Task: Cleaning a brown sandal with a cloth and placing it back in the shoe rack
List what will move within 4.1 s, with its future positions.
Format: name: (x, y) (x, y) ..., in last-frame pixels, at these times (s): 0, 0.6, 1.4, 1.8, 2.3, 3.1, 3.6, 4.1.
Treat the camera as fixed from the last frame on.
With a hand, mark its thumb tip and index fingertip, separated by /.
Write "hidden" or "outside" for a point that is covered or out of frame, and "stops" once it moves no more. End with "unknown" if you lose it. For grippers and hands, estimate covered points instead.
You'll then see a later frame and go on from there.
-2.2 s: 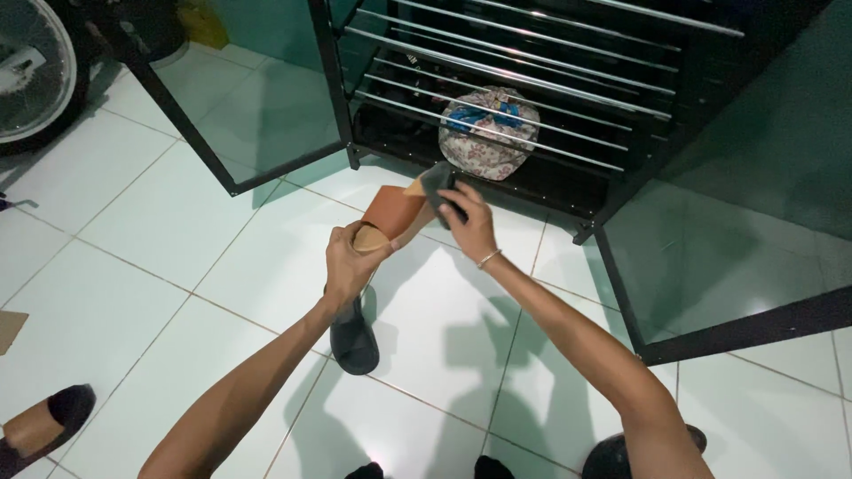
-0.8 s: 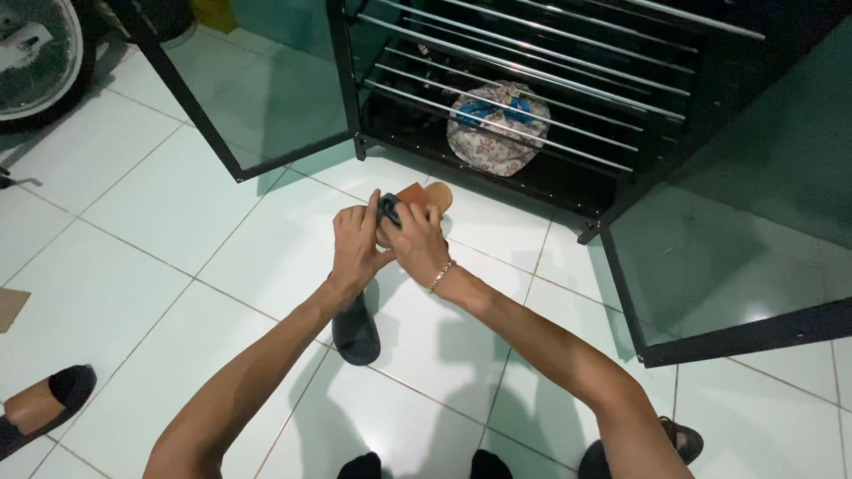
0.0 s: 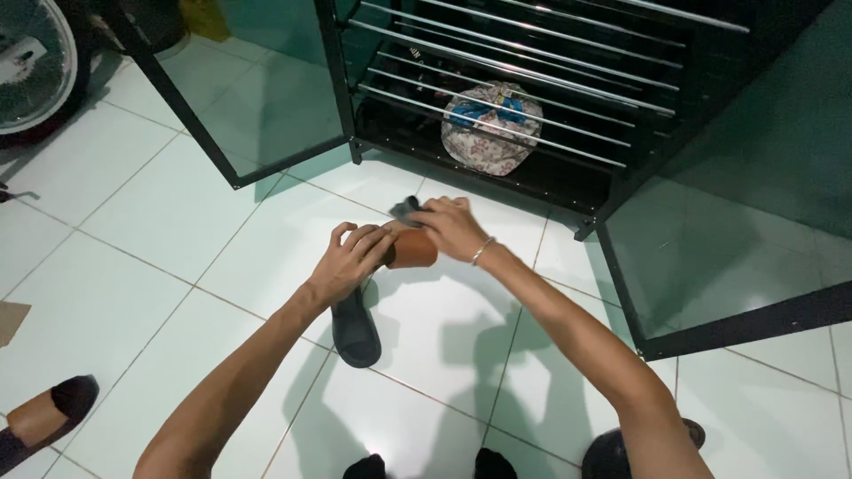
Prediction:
brown slide sandal with tan sole: (410, 246) (407, 243) (407, 245) (413, 261) (411, 232) (401, 204) (399, 183) (401, 195)
dark gray cloth: (407, 212) (428, 219) (433, 209) (404, 232) (468, 197) (427, 181) (402, 207) (396, 236)
left hand: (376, 263)/(395, 234) (369, 261)/(384, 227) (373, 267)/(384, 231) (380, 276)/(396, 241) (391, 276)/(377, 219) (409, 235)/(391, 229) (405, 231)/(364, 197) (383, 242)/(364, 183)
right hand: (427, 229)/(410, 219) (460, 236)/(426, 222) (460, 225)/(432, 212) (427, 235)/(403, 212) (470, 196)/(469, 177) (432, 212)/(426, 189) (424, 233)/(404, 209) (422, 248)/(401, 245)

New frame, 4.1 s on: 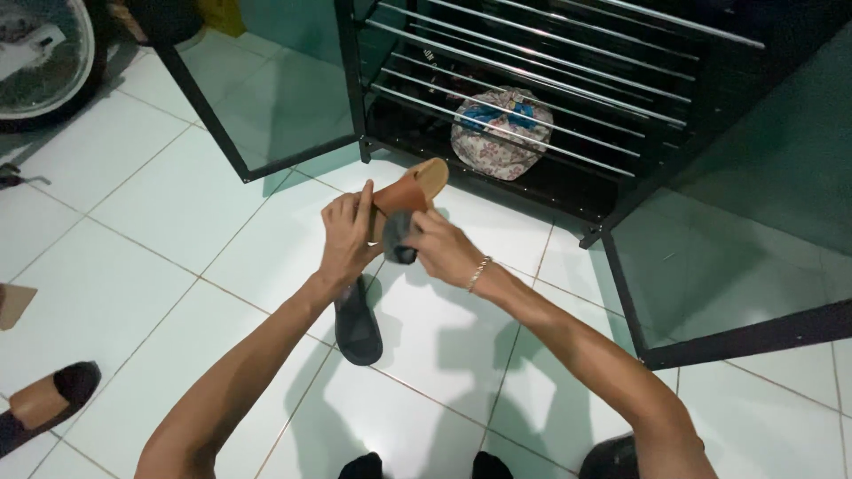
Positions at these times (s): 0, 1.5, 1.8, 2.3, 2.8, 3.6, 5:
brown slide sandal with tan sole: (405, 197) (403, 215) (409, 225) (419, 225) (409, 230) (423, 222) (485, 200)
dark gray cloth: (399, 237) (441, 185) (444, 203) (454, 208) (468, 204) (469, 207) (476, 285)
left hand: (385, 243)/(369, 183) (393, 253)/(371, 202) (399, 265)/(384, 211) (404, 262)/(394, 209) (389, 267)/(381, 216) (419, 254)/(390, 236) (464, 229)/(458, 208)
right hand: (425, 250)/(404, 246) (467, 208)/(444, 196) (460, 221)/(441, 198) (469, 205)/(457, 187) (497, 214)/(477, 206) (482, 236)/(468, 201) (473, 247)/(502, 204)

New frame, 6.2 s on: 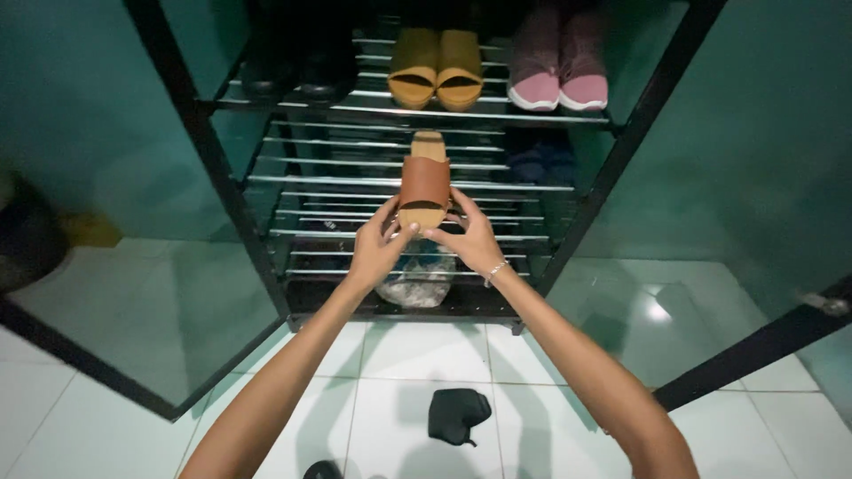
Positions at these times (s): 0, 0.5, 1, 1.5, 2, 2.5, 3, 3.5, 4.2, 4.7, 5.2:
brown slide sandal with tan sole: (425, 182) (436, 154) (433, 142) stops
left hand: (415, 225)/(401, 195) (429, 183)/(418, 157) (430, 165)/(420, 148) (431, 165)/(417, 141) (428, 175)/(413, 150) (422, 167)/(413, 146) (427, 170)/(414, 147) (427, 167)/(416, 145) (432, 167)/(417, 144) (429, 168)/(418, 147) (424, 162)/(405, 142)
right hand: (426, 231)/(448, 184) (432, 189)/(453, 151) (429, 171)/(450, 137) (429, 169)/(446, 141) (445, 167)/(455, 145) (447, 168)/(455, 155) (439, 168)/(454, 150) (439, 166)/(455, 149) (437, 167)/(456, 150) (436, 166)/(455, 148) (444, 169)/(459, 150)

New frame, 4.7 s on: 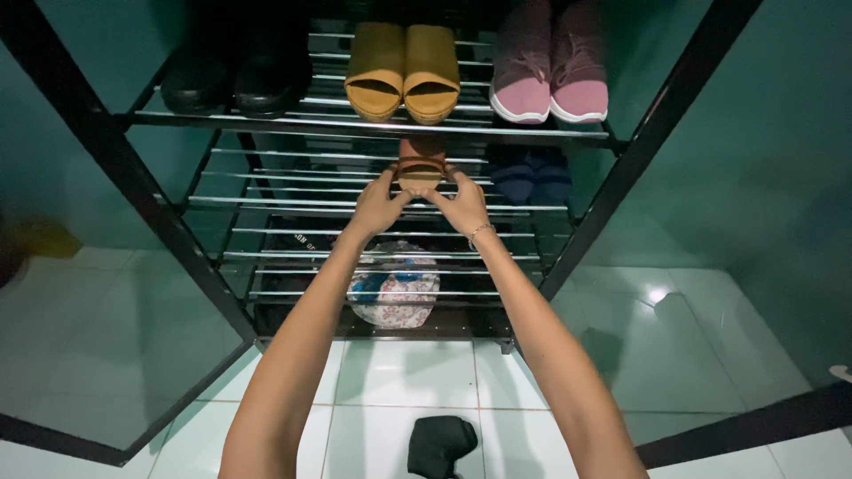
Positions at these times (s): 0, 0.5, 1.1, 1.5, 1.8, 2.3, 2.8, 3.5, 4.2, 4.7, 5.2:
brown slide sandal with tan sole: (421, 166) (418, 168) (418, 168) (418, 168) (418, 168) (410, 166) (404, 159) stops
left hand: (412, 191)/(400, 165) (407, 184)/(385, 161) (522, 207)/(487, 167) (521, 206)/(486, 169) (518, 208)/(484, 170) (413, 191)/(391, 163) (401, 189)/(381, 170) (396, 191)/(381, 169) (391, 197)/(374, 174) (367, 275)/(351, 200) (291, 195)/outside
right hand: (421, 190)/(443, 166) (429, 194)/(447, 170) (536, 207)/(553, 180) (537, 208)/(550, 179) (533, 208)/(548, 177) (428, 191)/(436, 166) (401, 184)/(427, 149) (400, 186)/(426, 150) (406, 192)/(425, 161) (463, 230)/(470, 193) (586, 217)/(587, 153)

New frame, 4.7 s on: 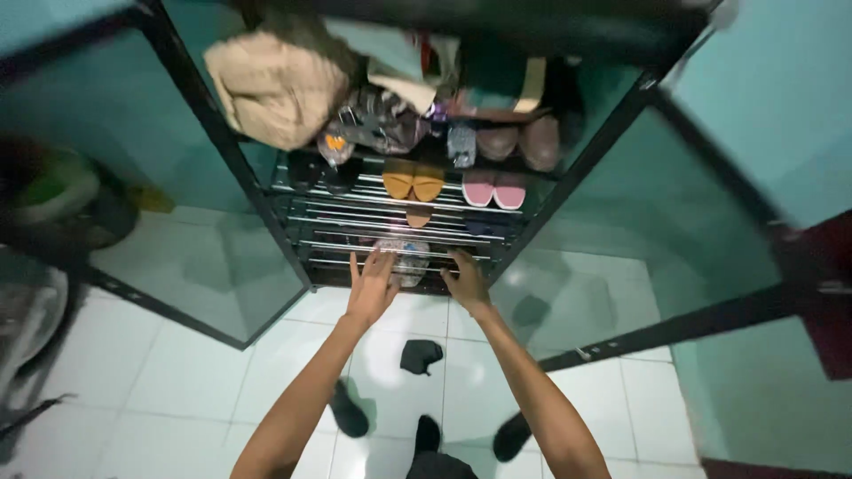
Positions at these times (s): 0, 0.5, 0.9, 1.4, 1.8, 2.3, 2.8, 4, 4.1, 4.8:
left hand: (396, 287)/(392, 253) (387, 314)/(372, 268) (374, 313)/(349, 266) (348, 331)/(316, 279) (310, 365)/(274, 311) (395, 337)/(373, 283) (472, 277)/(460, 244) (488, 230)/(479, 210) (487, 231)/(479, 210) (484, 254)/(472, 223)
right hand: (442, 265)/(449, 246) (458, 297)/(468, 271) (460, 304)/(470, 278) (445, 319)/(456, 284) (404, 347)/(413, 307) (454, 331)/(469, 299) (500, 281)/(508, 265) (507, 230)/(513, 220) (507, 231)/(513, 222) (498, 265)/(509, 244)

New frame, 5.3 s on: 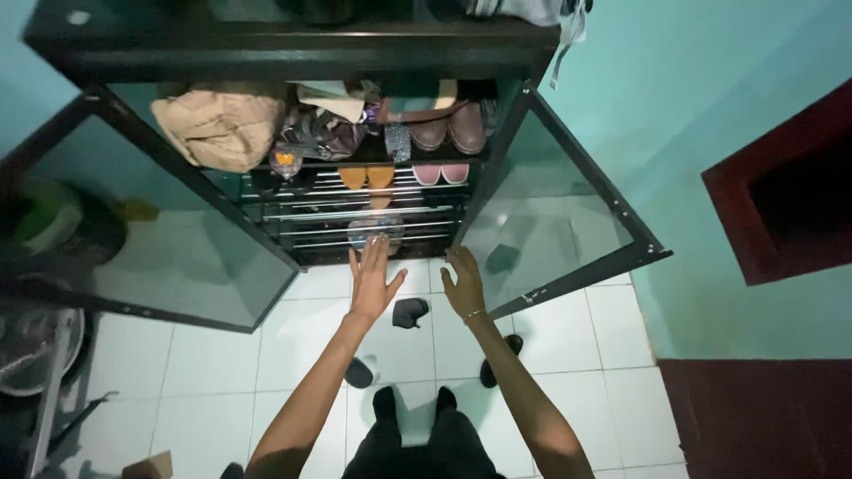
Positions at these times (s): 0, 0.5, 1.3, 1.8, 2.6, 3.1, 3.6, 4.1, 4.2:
left hand: (406, 268)/(385, 235) (351, 316)/(311, 286) outside outside outside outside outside outside outside
right hand: (443, 269)/(447, 251) (399, 289)/(399, 265) (260, 476)/(238, 458) outside outside outside outside outside outside

